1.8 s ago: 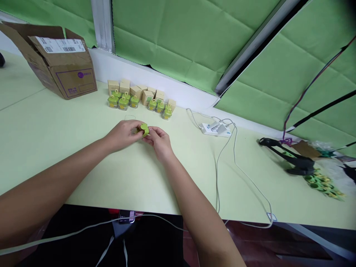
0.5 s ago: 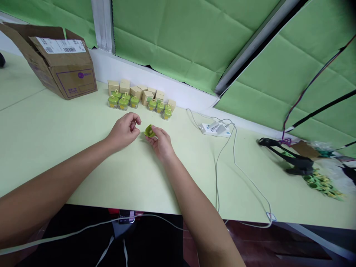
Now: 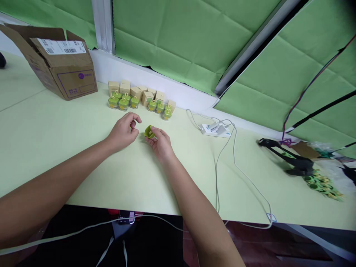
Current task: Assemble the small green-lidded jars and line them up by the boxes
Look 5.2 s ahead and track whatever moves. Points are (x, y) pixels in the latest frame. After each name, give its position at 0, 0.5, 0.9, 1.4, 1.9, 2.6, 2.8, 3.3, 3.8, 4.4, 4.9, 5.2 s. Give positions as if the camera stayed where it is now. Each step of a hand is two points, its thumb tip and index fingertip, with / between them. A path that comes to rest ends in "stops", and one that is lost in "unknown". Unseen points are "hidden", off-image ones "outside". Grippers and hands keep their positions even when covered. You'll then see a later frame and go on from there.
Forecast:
small yellow loop: hidden hidden hidden hidden hidden (142, 131) (142, 132) (142, 129) (141, 133) (140, 139) stops
left hand: (137, 130)/(139, 124) (138, 132)/(140, 126) (138, 131)/(141, 126) (146, 134)/(147, 134) (142, 134)/(143, 135) (141, 134)/(142, 132) (141, 134)/(142, 132) (144, 130)/(146, 128) (145, 134)/(148, 135) (143, 130)/(144, 126) unknown
right hand: (151, 126)/(152, 130) (151, 126)/(152, 130) (151, 126)/(152, 130) (149, 126)/(147, 128) (148, 127)/(147, 129) (152, 128)/(155, 128) (149, 130)/(154, 128) (152, 136)/(156, 127) (151, 134)/(155, 126) (162, 125)/(164, 128) (163, 128)/(173, 137) (164, 126)/(161, 139)

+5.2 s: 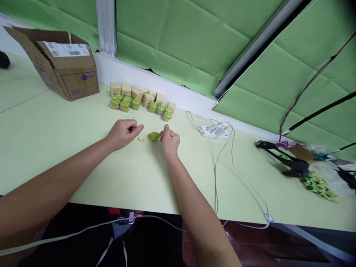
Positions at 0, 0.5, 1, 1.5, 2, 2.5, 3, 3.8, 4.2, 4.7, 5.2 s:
green jar lid: (154, 136) (154, 136) (154, 136) (154, 136) (154, 136) hidden hidden (149, 144) (145, 136) (140, 134) (141, 130)
small yellow loop: (141, 139) (141, 139) hidden hidden hidden hidden hidden hidden hidden (152, 133) (147, 128)
left hand: (143, 127)/(134, 134) (147, 134)/(144, 107) (147, 135)/(138, 133) (143, 131)/(128, 136) (136, 127)/(139, 130) (135, 135)/(132, 141) (141, 135)/(144, 138) (152, 150)/(154, 145) (148, 139)/(153, 135) (147, 124)/(146, 131) (143, 119)/(146, 128)
right hand: (165, 126)/(162, 140) (164, 127)/(165, 139) (161, 127)/(160, 132) (146, 137)/(146, 133) (148, 135)/(146, 135) (150, 134)/(148, 135) (151, 132)/(150, 133) (154, 130)/(155, 132) (159, 128)/(160, 128) (152, 128)/(155, 129) (147, 129)/(148, 127)

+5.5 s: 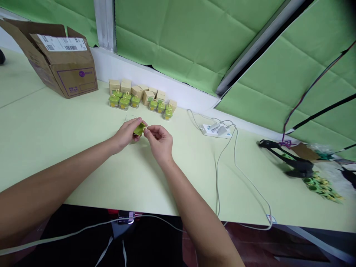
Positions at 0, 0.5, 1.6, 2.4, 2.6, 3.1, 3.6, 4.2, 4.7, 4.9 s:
left hand: (143, 118)/(146, 127) (144, 118)/(145, 127) (148, 124)/(151, 131) (148, 126)/(150, 131) (149, 125)/(150, 131) (150, 127)/(150, 134) (150, 127)/(150, 133) (147, 122)/(150, 131) (144, 120)/(147, 127) (147, 125)/(147, 128)
right hand: (145, 130)/(147, 129) (143, 133)/(142, 128) (143, 134)/(138, 135) (143, 135)/(136, 133) (144, 134)/(138, 132) (143, 135)/(138, 138) (142, 134)/(137, 136) (142, 133)/(139, 132) (146, 131)/(145, 129) (147, 130)/(147, 129)

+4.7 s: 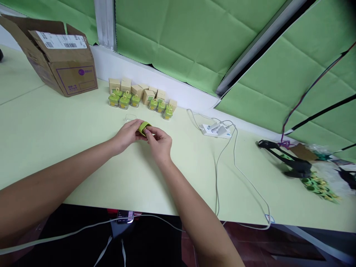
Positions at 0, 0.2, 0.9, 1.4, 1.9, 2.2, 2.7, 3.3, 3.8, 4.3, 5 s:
green jar lid: (144, 128) (146, 128) (146, 130) (146, 131) (148, 130) (147, 130) (144, 123) (135, 116) (135, 116) (138, 119) (140, 122)
left hand: (144, 120)/(147, 126) (147, 124)/(147, 127) (148, 124)/(144, 126) (148, 124)/(145, 128) (148, 125)/(147, 130) (147, 126)/(147, 128) (143, 119)/(143, 121) (133, 111)/(131, 112) (134, 112)/(132, 114) (137, 115)/(135, 117) (138, 117)/(136, 119)
right hand: (146, 130)/(145, 128) (147, 130)/(147, 128) (146, 131)/(147, 127) (147, 130)/(148, 129) (148, 128)/(150, 128) (147, 129)/(148, 127) (149, 127)/(149, 127) (149, 129)/(147, 129) (138, 137)/(140, 125) stops

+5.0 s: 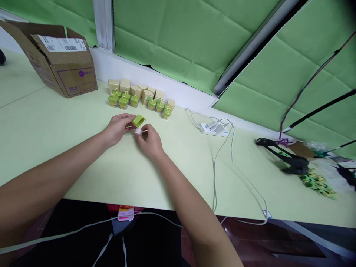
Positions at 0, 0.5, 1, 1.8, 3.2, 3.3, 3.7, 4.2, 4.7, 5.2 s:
pale pink insert: (138, 131) (146, 124) (146, 125) (150, 125) (146, 126) stops
left hand: (137, 116)/(135, 118) (138, 114)/(137, 118) (142, 116)/(139, 120) (140, 115)/(138, 119) (141, 118)/(138, 121) (141, 118)/(138, 121) (140, 118)/(138, 122) (141, 119)/(139, 122) (142, 118)/(139, 121) (144, 123)/(143, 124)
right hand: (137, 134)/(141, 130) (145, 126)/(150, 120) (145, 126)/(149, 122) (148, 125)/(153, 122) (143, 127)/(149, 125) (144, 127)/(149, 125) (144, 126)/(146, 123) (143, 126)/(148, 125) (144, 126)/(149, 123) (143, 126)/(151, 121)

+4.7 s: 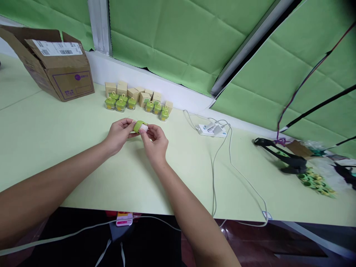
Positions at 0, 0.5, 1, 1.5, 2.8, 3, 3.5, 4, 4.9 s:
green jar lid: (139, 126) (138, 127) (137, 127) (137, 127) (143, 141) (142, 141) (147, 132) (141, 136) (151, 119)
small clear jar: hidden hidden hidden hidden (131, 123) (131, 123) (134, 125) (137, 137) (151, 123)
left hand: (138, 121)/(136, 125) (141, 126)/(140, 127) (139, 128)/(141, 124) (140, 126)/(140, 125) (146, 135)/(144, 136) (145, 130)/(142, 135) (139, 133)/(138, 118) (143, 145)/(147, 132) (139, 137)/(140, 126)
right hand: (141, 129)/(147, 126) (139, 129)/(148, 124) (148, 130)/(147, 124) (146, 130)/(149, 126) (141, 137)/(142, 136) (141, 136)/(142, 137) (150, 127)/(152, 128) (144, 131)/(144, 130) (155, 116)/(152, 116)

